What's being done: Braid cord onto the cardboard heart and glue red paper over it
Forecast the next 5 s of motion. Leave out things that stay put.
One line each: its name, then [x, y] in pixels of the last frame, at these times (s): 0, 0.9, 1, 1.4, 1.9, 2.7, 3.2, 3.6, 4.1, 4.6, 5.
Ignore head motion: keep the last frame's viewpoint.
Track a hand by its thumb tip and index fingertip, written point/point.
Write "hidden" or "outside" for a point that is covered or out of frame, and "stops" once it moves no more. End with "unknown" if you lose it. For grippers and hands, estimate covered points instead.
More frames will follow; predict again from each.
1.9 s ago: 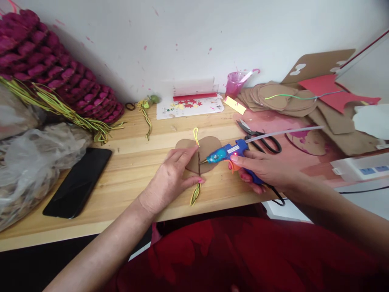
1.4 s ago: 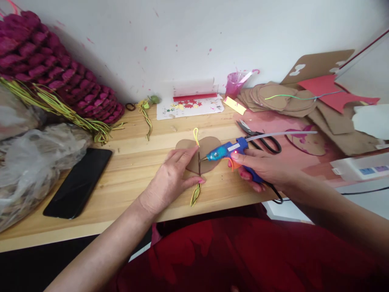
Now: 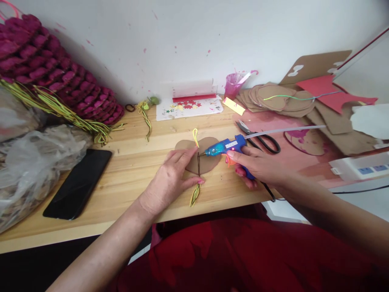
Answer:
right hand: [227, 152]/[233, 161] [226, 155]/[231, 163] [226, 153]/[231, 161] [227, 153]/[233, 162] [230, 159]/[236, 169] [228, 151]/[234, 161] [226, 153]/[230, 162] [228, 157]/[234, 167] [226, 145]/[230, 156] stops

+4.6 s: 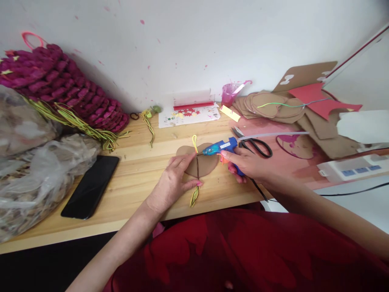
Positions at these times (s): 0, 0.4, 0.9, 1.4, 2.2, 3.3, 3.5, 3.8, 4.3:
blue hot glue gun: [225, 147] [225, 148] [226, 148] [226, 156] [226, 147] [226, 148] [230, 145] [228, 151] [226, 159]
right hand: [222, 152]/[226, 162] [222, 152]/[226, 162] [222, 154]/[227, 163] [223, 163]/[230, 172] [222, 151]/[226, 161] [222, 153]/[228, 162] [226, 151]/[231, 161] [224, 156]/[230, 165] [223, 165]/[230, 174]

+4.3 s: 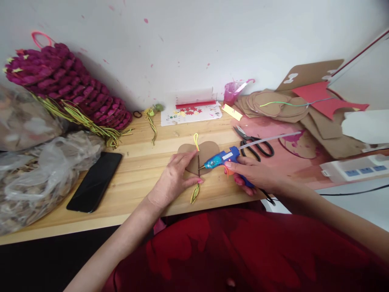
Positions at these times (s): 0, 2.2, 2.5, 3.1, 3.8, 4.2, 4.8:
blue hot glue gun: [227, 157] [239, 146] [243, 139] [236, 133] [231, 118] [230, 121] [230, 121]
cardboard heart with yellow cord: [199, 159] [199, 159] [200, 158] [199, 149] stops
left hand: [201, 179]/[199, 152] [195, 240]/[205, 230] [180, 170]/[182, 150] [185, 158]/[187, 139] [170, 122]/[176, 110] [176, 126]/[182, 121] [172, 123]/[176, 118]
right hand: [224, 163]/[231, 172] [235, 149]/[236, 157] [236, 144]/[234, 139] [229, 137]/[226, 137] [217, 124]/[221, 128] [217, 127]/[221, 132] [219, 126]/[222, 133]

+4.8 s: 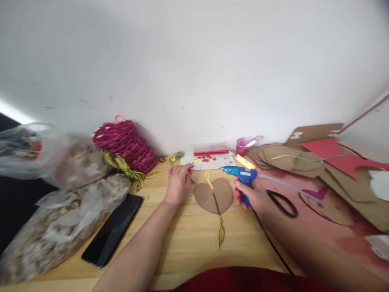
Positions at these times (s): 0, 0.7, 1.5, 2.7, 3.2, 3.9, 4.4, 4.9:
left hand: [191, 171]/[194, 167] [195, 172]/[196, 166] [199, 177]/[203, 169] [203, 199]/[213, 177] [210, 215]/[215, 178] [207, 188]/[208, 175] [204, 181]/[200, 185] [201, 177]/[203, 175]

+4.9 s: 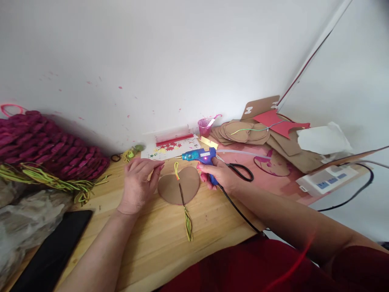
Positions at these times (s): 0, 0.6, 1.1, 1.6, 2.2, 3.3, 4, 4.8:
blue hot glue gun: [204, 157] [203, 158] [204, 157] [205, 157] [205, 159] [241, 174] [278, 155] [281, 150]
right hand: [197, 166]/[201, 169] [197, 166]/[197, 172] [197, 166]/[198, 171] [197, 166]/[199, 170] [197, 168]/[199, 171] [240, 190]/[247, 198] [272, 158]/[266, 160] [275, 150]/[269, 155]

